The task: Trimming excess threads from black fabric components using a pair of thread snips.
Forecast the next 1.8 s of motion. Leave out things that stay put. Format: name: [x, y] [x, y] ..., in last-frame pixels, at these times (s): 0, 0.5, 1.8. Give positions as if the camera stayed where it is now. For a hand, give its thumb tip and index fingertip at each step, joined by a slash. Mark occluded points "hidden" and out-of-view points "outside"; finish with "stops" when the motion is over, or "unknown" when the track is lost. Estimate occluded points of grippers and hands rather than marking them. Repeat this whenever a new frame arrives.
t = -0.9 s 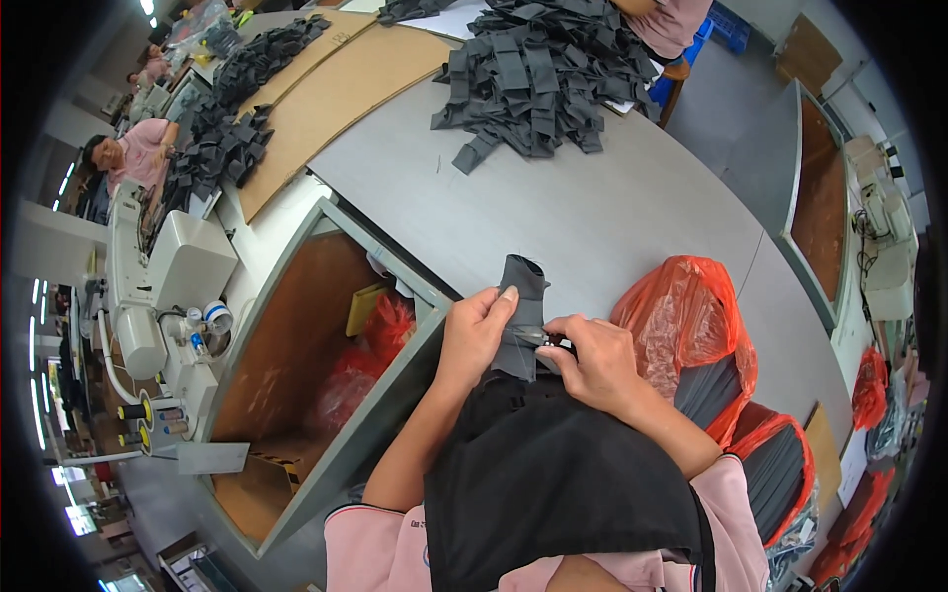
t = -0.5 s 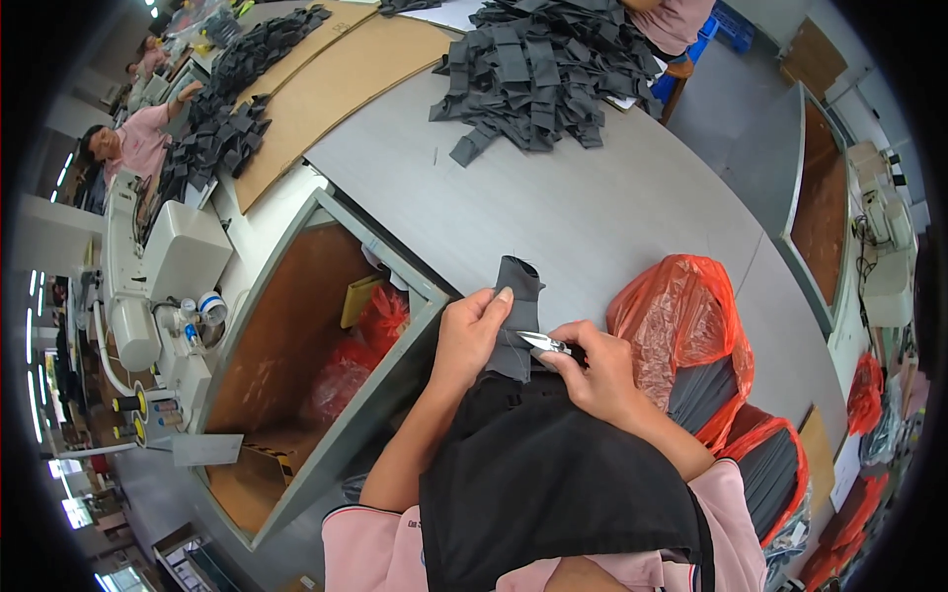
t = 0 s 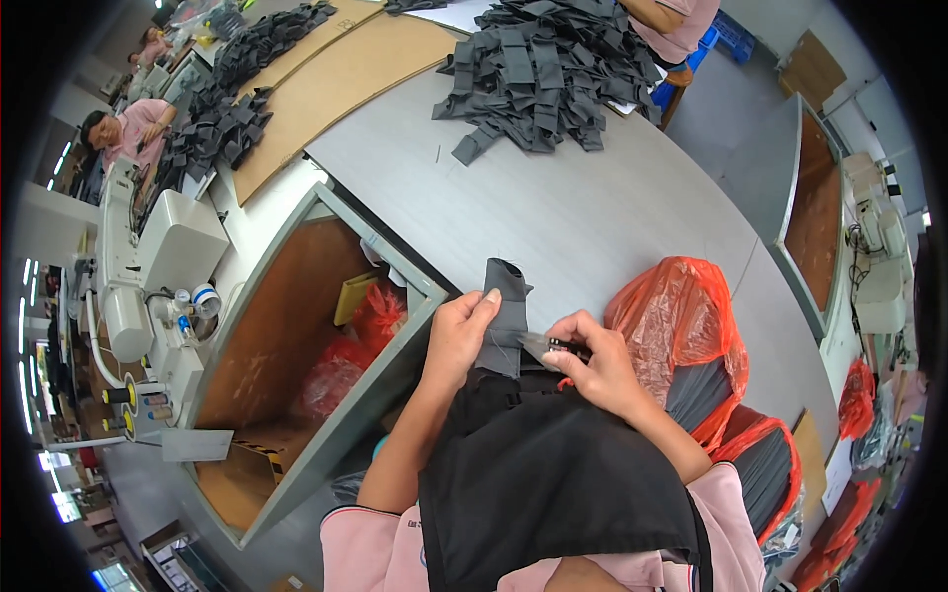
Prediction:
dark gray fabric strip: [504, 315] [499, 333] [604, 270]
thread snips: [550, 345] [569, 314] [610, 269]
left hand: [496, 291]/[490, 322] [504, 360]/[500, 348] [440, 299]/[448, 289]
right hand: [543, 359]/[551, 336] [550, 312]/[537, 316] [608, 274]/[619, 255]

